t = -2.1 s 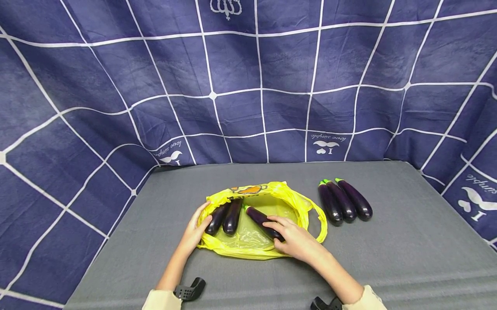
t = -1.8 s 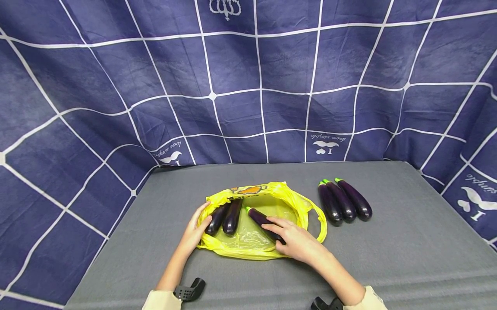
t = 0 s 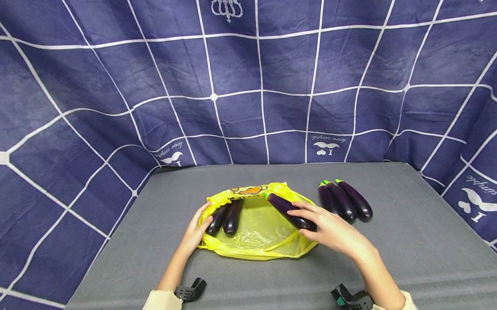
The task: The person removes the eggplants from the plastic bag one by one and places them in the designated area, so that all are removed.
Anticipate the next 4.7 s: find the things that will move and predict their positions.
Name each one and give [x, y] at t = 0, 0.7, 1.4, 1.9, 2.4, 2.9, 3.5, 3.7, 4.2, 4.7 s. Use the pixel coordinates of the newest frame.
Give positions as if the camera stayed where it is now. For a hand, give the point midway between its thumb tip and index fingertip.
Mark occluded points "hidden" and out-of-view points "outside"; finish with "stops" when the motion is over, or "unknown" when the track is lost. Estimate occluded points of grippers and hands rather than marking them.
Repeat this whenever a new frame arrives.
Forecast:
purple eggplant: [291, 213] [307, 192] [336, 183] [349, 185] [360, 186] [366, 189] [367, 193] stops
right hand: [293, 225] [308, 205] [340, 194] [354, 194] [366, 196] [371, 197] [376, 201] [376, 201] [373, 203] [374, 198]

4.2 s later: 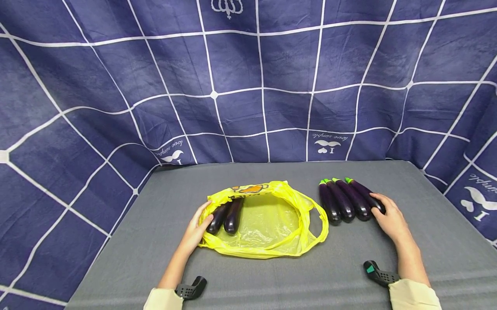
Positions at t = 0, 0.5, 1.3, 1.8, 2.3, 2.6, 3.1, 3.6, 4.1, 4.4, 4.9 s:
right hand: [375, 201] [375, 197] [364, 190] [352, 188] [344, 188] [339, 188] [329, 189] [319, 193] [307, 198] [299, 202] [289, 209]

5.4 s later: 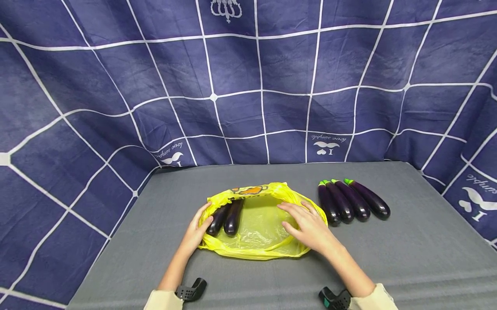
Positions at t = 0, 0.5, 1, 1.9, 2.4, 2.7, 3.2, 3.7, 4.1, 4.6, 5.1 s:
purple eggplant: [232, 217] [232, 217] [232, 217] [232, 217] [232, 217] [233, 217] [233, 218] [233, 219] [236, 222] [241, 225] [246, 226]
right hand: [278, 217] [261, 227] [242, 226] [216, 229] [217, 230] [221, 232] [222, 235] [222, 238] [225, 242] [231, 247] [239, 251]

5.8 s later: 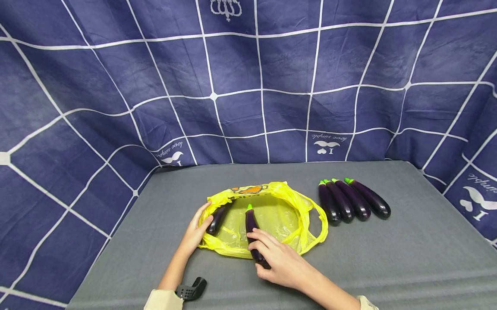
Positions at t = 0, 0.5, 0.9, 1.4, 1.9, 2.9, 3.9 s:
purple eggplant: [255, 235] [259, 235] [271, 220] [286, 206] [301, 195] [336, 182] [373, 182]
right hand: [251, 262] [258, 262] [272, 244] [286, 224] [300, 209] [340, 190] [379, 187]

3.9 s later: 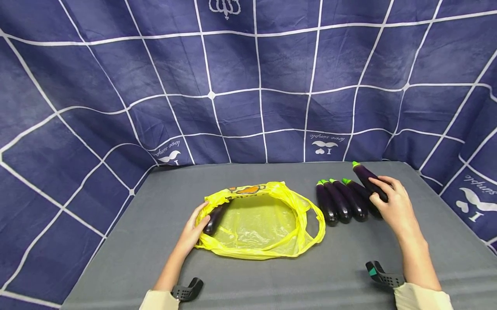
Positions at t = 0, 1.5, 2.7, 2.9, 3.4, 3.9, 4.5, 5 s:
purple eggplant: [371, 183] [379, 190] [377, 194] stops
right hand: [376, 187] [388, 197] [385, 197] [384, 196] [379, 195] [368, 197] [353, 201] [337, 209]

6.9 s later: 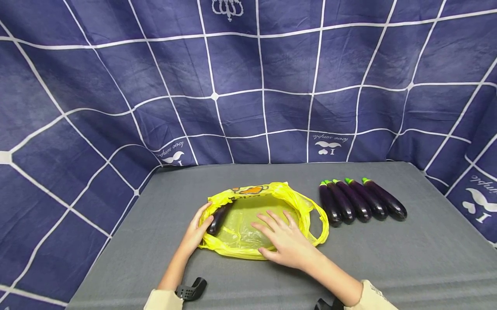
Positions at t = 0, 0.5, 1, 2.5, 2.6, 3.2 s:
right hand: [252, 240] [234, 239] [221, 234] [206, 232] [207, 232] [211, 230]

